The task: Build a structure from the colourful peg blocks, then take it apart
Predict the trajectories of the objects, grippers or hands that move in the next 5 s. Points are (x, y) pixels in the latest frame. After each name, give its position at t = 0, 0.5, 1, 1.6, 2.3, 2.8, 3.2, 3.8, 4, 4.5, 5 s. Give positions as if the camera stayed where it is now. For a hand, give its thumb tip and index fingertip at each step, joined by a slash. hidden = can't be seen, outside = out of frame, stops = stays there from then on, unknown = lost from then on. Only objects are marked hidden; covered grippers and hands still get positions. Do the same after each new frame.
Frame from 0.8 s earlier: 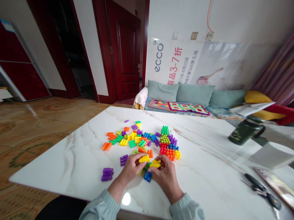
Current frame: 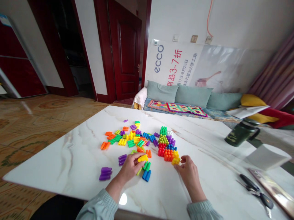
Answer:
yellow peg block: (143, 158) (143, 158) (143, 159) (146, 163) (178, 156) (178, 160) stops
left hand: (146, 161)/(148, 156) (146, 161)/(147, 156) (145, 161)/(147, 156) (144, 164)/(147, 160) (146, 162)/(148, 158) (146, 162)/(147, 161) (145, 161)/(147, 159) (137, 160)/(144, 156) (137, 159)/(144, 156) (137, 157)/(142, 155) (123, 139)/(127, 134)
right hand: (176, 163)/(181, 161) (177, 162)/(180, 161) (176, 160)/(179, 158) (150, 163)/(149, 159) (175, 158)/(178, 158) (178, 162)/(179, 160) (159, 160)/(160, 159) (137, 158)/(136, 165) (137, 158)/(136, 165) (138, 156)/(136, 163) (137, 156)/(139, 166)

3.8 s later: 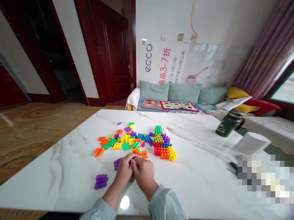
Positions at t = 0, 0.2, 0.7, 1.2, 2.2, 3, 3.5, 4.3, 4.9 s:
purple peg block: (101, 182) (101, 182) (101, 182) (101, 182) (101, 182) hidden hidden (108, 177) hidden
left hand: (133, 162)/(139, 158) (133, 162)/(139, 158) (133, 160)/(138, 156) (117, 143)/(121, 138) (125, 136)/(128, 133) (143, 143)/(147, 136) (133, 133)/(136, 132) (118, 179)/(114, 163) (133, 150)/(141, 146)

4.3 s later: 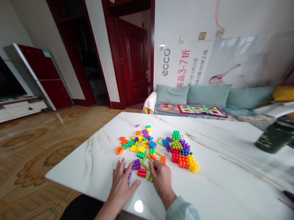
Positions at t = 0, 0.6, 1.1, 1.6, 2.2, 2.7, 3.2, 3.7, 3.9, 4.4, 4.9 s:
orange peg block: (119, 150) (119, 150) (119, 150) (119, 150) (119, 150) (119, 150) (128, 141) (135, 148) (142, 149) hidden hidden
purple peg block: (128, 175) hidden hidden hidden (134, 170) stops
left hand: (135, 179)/(132, 162) (150, 152)/(158, 149) (150, 154)/(154, 154) (149, 153)/(153, 153) (145, 147)/(148, 146) (139, 144)/(141, 141) (129, 141)/(132, 138) (135, 148)/(136, 144) (141, 148)/(145, 146) (141, 134)/(143, 131) (143, 133)/(143, 130)
right hand: (151, 161)/(152, 171) (151, 160)/(153, 171) (150, 160)/(153, 171) (150, 161)/(154, 172) (151, 160)/(153, 172) (150, 161)/(154, 172) (151, 161)/(154, 173) (151, 161)/(154, 172) (152, 160)/(154, 161) (156, 161)/(157, 156) (155, 160)/(155, 158)

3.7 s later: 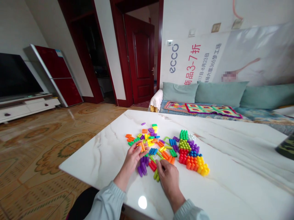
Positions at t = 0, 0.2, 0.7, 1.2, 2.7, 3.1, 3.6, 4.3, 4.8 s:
orange peg block: (142, 147) (148, 148) hidden hidden (190, 172) (192, 171) stops
left hand: (141, 146)/(142, 142) (148, 146)/(152, 144) (147, 133)/(149, 129) (149, 131)/(149, 129) (168, 164)/(166, 161) (168, 164)/(166, 163) (167, 162)/(166, 165) (151, 162)/(153, 153) (154, 158)/(161, 147)
right hand: (157, 160)/(160, 172) (159, 159)/(160, 160) (163, 160)/(163, 155) (162, 160)/(161, 157) (191, 172)/(193, 170) (192, 172)/(196, 178) (190, 174)/(190, 177) (165, 181)/(167, 166) (167, 180)/(168, 165)

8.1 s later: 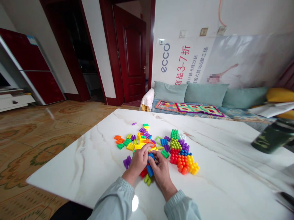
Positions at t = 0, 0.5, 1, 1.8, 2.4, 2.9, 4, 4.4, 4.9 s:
blue peg block: (152, 156) (162, 156) (161, 143) hidden hidden hidden hidden hidden hidden
blue peg block: (150, 170) (160, 167) (149, 154) stops
green peg block: hidden hidden hidden (137, 152) (139, 151) (145, 146) (152, 152) stops
left hand: (148, 149)/(154, 146) (139, 144)/(143, 141) (139, 141)/(143, 137) (140, 169)/(142, 161) (140, 155)/(141, 147) (142, 147)/(145, 144) (150, 152)/(150, 149) (151, 154)/(152, 150) (151, 153)/(153, 159)
right hand: (149, 156)/(148, 153) (160, 154)/(160, 153) (158, 150)/(162, 143) (151, 157)/(150, 155) (153, 158)/(150, 156) (154, 155)/(153, 151) (155, 154)/(156, 151) (154, 154)/(155, 151) (156, 152)/(158, 150)

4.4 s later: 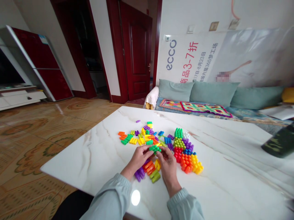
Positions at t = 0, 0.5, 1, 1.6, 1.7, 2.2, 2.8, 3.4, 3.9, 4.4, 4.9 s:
green peg block: (155, 149) (157, 149) (157, 149) (158, 149) (157, 149) (156, 151) (180, 121) (179, 129) (174, 128) stops
left hand: (155, 151)/(156, 148) (155, 150)/(156, 156) (154, 151)/(157, 152) (154, 155)/(155, 151) (153, 155)/(155, 152) (149, 145)/(151, 140) (148, 140)/(151, 138) (151, 141)/(154, 140) (149, 141)/(151, 136) (151, 142)/(153, 137) (141, 135)/(143, 133)
right hand: (157, 151)/(158, 148) (160, 150)/(161, 147) (159, 150)/(160, 147) (158, 151)/(160, 144) (158, 151)/(159, 144) (158, 152)/(159, 146) (182, 120)/(180, 118) (181, 127)/(177, 126) (157, 135)/(156, 133) (159, 143)/(153, 139) (157, 138)/(154, 135)

